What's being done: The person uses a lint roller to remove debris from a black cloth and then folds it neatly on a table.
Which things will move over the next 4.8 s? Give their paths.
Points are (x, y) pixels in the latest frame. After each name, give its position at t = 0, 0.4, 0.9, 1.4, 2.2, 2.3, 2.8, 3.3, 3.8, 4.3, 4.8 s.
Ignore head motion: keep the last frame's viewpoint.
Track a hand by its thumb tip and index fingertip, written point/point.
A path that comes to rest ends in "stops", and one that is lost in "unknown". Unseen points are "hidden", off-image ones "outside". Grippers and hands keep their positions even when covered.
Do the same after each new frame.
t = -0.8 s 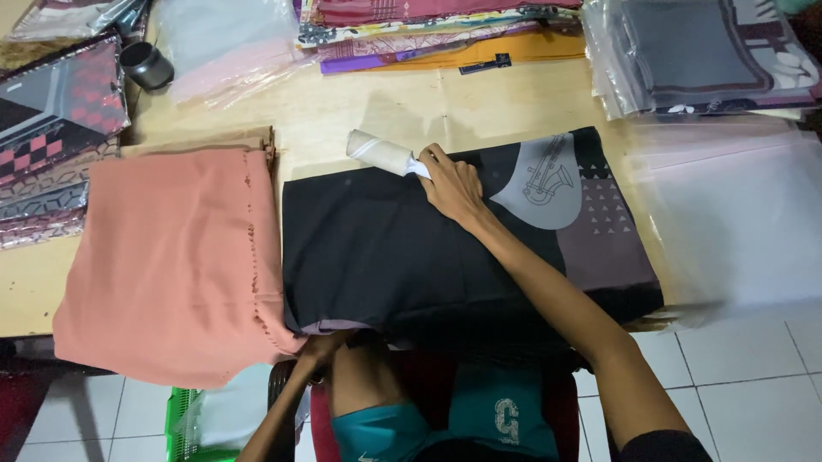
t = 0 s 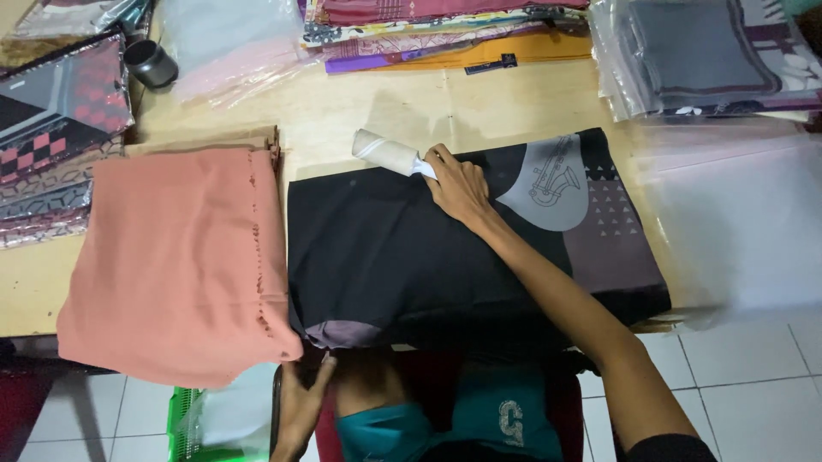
white lint roller: (393, 155) (393, 155) (395, 156) (394, 155) (396, 155) (396, 154) (443, 125) (518, 281) (528, 274) (577, 273) (650, 250)
left hand: (331, 360)/(306, 340) (314, 350)/(303, 342) (328, 348)/(300, 363) (315, 348)/(307, 358) (298, 349)/(301, 342) (304, 367)/(303, 347) (372, 290)/(351, 249) (398, 267)/(362, 215) (446, 235)/(424, 183) (480, 223)/(469, 171) (496, 208)/(484, 157)
right hand: (427, 174)/(430, 159) (426, 173)/(432, 159) (427, 174)/(431, 159) (429, 173)/(431, 159) (428, 172)/(432, 160) (427, 172)/(432, 159) (448, 188)/(458, 174) (521, 336)/(535, 320) (538, 322)/(548, 312) (583, 326)/(594, 314) (640, 299)/(658, 287)

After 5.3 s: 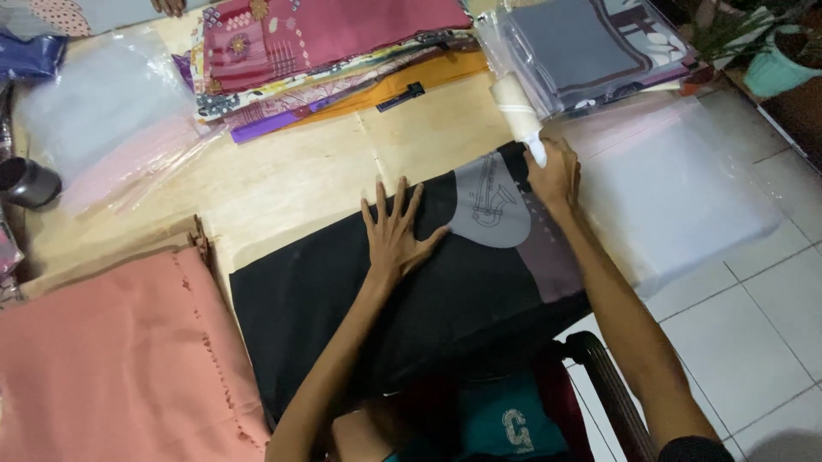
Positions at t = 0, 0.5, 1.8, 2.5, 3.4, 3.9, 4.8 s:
white lint roller: (520, 115) (519, 95) (483, 153) (443, 207) (521, 283) (635, 269) (665, 264)
left hand: (449, 230)/(422, 182) (449, 230)/(421, 183) (356, 274)/(317, 234) (336, 281)/(292, 247) (467, 348)/(428, 271) (462, 318)/(422, 262) (513, 146)/(512, 137)
right hand: (528, 148)/(537, 154) (522, 132)/(531, 133) (493, 200)/(501, 186) (468, 240)/(465, 230) (539, 332)/(549, 320) (604, 317)/(622, 311) (618, 288)/(626, 286)

